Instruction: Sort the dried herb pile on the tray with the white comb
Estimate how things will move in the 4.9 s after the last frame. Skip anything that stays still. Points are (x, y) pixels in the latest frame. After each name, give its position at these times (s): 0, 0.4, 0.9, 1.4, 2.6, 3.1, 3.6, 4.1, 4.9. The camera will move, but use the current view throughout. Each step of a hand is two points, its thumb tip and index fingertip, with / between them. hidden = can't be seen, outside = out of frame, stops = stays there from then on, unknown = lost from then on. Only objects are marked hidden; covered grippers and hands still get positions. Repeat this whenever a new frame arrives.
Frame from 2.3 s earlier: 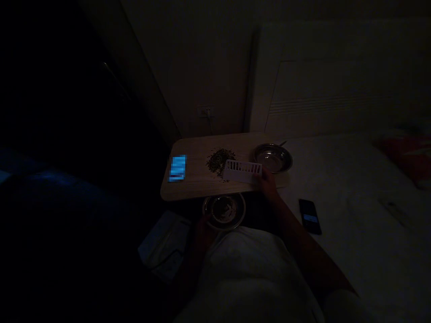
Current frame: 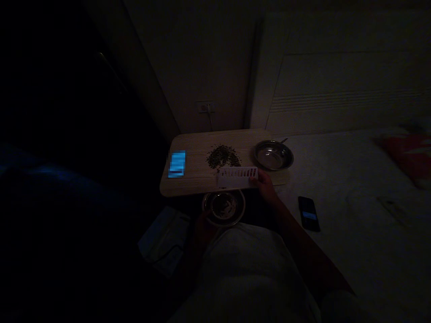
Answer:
white slotted plastic comb: (238, 177) (246, 168) (247, 172) (249, 171) hidden (235, 176) (237, 160) (245, 157) (245, 159)
right hand: (249, 178)/(249, 172) (258, 173)/(259, 167) stops

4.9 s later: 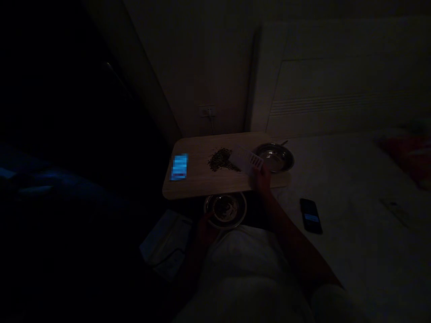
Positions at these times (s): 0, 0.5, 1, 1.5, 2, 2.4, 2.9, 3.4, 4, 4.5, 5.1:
white slotted plastic comb: (246, 161) (245, 162) (250, 165) (256, 170) (256, 169) (256, 169) (255, 169) (257, 170) (234, 173) (228, 168) (240, 163)
right hand: (255, 167)/(254, 161) (254, 168)/(254, 162) (259, 171)/(260, 165) (264, 177)/(264, 171) (265, 176)/(266, 170) (265, 176)/(265, 170) (264, 175)/(264, 170) (267, 175)/(268, 169) (246, 174)/(248, 168) (241, 171)/(240, 164) (252, 166)/(254, 160)

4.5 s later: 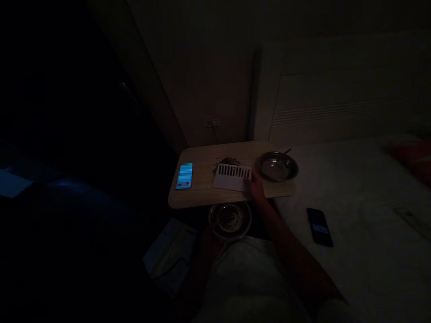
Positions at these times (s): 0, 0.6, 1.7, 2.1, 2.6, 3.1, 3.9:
white slotted plastic comb: (233, 177) (244, 172) (258, 178) (258, 179) (257, 180) (258, 181) (255, 184)
right hand: (246, 179)/(244, 172) (257, 174)/(258, 168) (269, 182)/(270, 176) (269, 184)/(270, 178) (269, 184)/(271, 177) (270, 185)/(272, 178) (266, 187)/(268, 181)

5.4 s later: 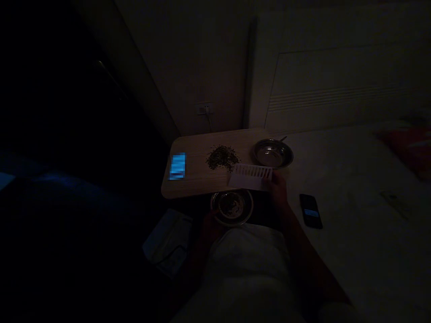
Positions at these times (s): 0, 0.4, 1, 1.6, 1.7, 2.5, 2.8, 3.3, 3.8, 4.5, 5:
white slotted plastic comb: (251, 177) (260, 166) (252, 166) (248, 165) (249, 165) (250, 170) (252, 172) (253, 173) (251, 174) (249, 173) (246, 176)
right hand: (264, 178)/(265, 172) (271, 172)/(273, 166) (264, 171)/(265, 165) (260, 168)/(262, 161) (261, 168)/(262, 161) (262, 173)/(264, 168) (264, 174)/(265, 168) (266, 176)/(266, 171) (263, 176)/(265, 170) (261, 174)/(262, 168) (259, 175)/(259, 169)

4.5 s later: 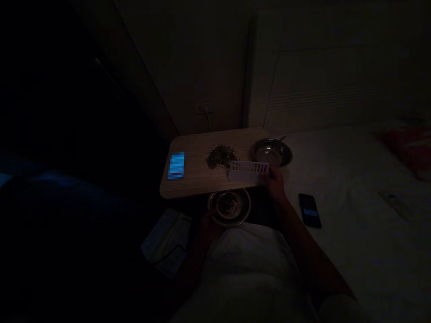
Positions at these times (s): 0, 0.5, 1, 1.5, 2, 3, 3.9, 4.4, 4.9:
white slotted plastic comb: (249, 172) (246, 175) (243, 179) (249, 176) (255, 170) (243, 154) (239, 156) (242, 160) (241, 162)
right hand: (261, 173)/(262, 167) (258, 174)/(258, 169) (257, 178)/(257, 173) (263, 177)/(264, 172) (268, 174)/(269, 167) (255, 156)/(257, 149) (249, 156)/(250, 151) (254, 159)/(255, 152) (253, 162)/(254, 155)

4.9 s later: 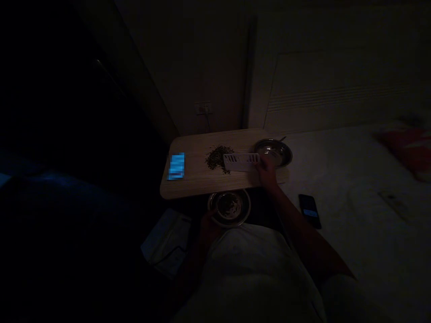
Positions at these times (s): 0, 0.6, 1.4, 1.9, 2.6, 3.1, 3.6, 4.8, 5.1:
white slotted plastic comb: (242, 162) (241, 164) (239, 167) (239, 168) (234, 169) (234, 177) (247, 166) (244, 171) (246, 170)
right hand: (254, 162)/(254, 156) (253, 165)/(253, 159) (250, 168)/(251, 163) (250, 169)/(250, 165) (246, 171)/(246, 167) (246, 176)/(247, 172) (258, 168)/(260, 162) (256, 171)/(257, 166) (258, 172)/(260, 166)

